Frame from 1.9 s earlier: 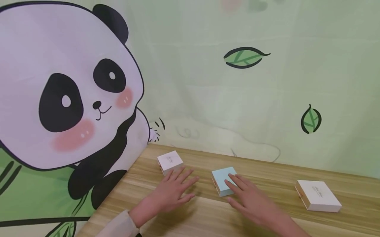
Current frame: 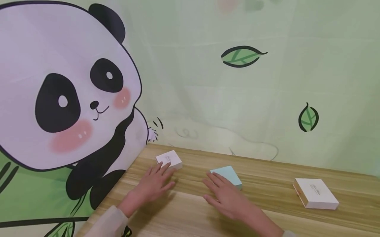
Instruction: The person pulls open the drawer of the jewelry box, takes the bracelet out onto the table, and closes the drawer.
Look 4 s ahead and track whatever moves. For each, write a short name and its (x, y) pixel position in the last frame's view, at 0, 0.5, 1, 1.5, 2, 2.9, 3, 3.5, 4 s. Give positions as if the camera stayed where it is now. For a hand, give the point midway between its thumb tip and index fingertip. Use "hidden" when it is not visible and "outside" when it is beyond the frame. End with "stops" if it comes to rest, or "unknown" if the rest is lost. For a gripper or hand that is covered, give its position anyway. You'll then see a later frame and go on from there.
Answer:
left hand: (175, 170) (172, 167) (172, 163) (171, 163) (171, 160) (169, 163) (168, 165) (174, 158) (174, 159)

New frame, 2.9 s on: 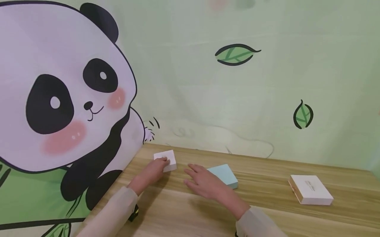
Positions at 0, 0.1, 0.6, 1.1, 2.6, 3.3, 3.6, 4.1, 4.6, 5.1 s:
left hand: (166, 162) (164, 164) (171, 158) (170, 158) (169, 158) (169, 160) (169, 161) (168, 160) (171, 154) (170, 156)
right hand: (183, 170) (183, 171) (184, 168) (184, 168) (182, 166) (174, 168) (174, 168) (176, 165) (178, 165) unknown

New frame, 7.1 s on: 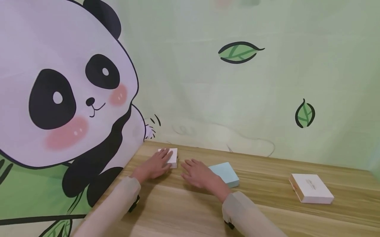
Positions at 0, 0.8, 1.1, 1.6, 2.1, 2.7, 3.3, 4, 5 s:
right hand: (181, 164) (180, 155) (177, 154) (176, 156) (178, 157) (183, 156) (191, 155) (194, 157) (195, 157)

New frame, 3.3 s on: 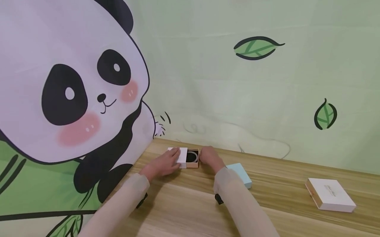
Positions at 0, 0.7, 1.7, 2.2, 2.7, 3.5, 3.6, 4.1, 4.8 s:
right hand: (201, 155) (204, 157) (204, 156) (189, 150) (187, 156) (186, 155) (186, 155) (186, 155) (187, 151)

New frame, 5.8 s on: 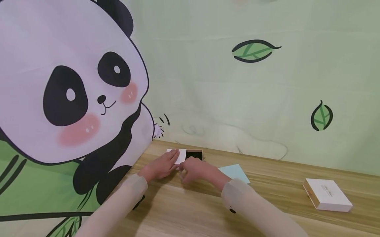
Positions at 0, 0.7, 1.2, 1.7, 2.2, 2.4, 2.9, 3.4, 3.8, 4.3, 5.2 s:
pale lilac bangle bracelet: (186, 174) (185, 180) stops
right hand: (181, 172) (180, 180) (179, 181) (178, 180) (185, 166) (199, 160) (201, 163) (200, 162) stops

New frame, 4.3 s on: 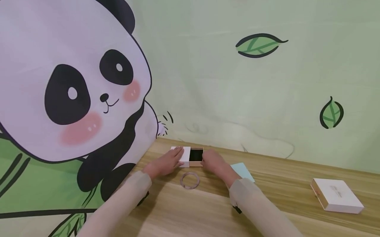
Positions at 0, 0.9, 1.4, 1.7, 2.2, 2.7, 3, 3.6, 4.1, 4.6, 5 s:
right hand: (201, 161) (201, 161) (201, 162) (199, 161) (194, 160) (190, 163) (192, 165) (194, 166) (195, 161) (218, 161) (239, 167)

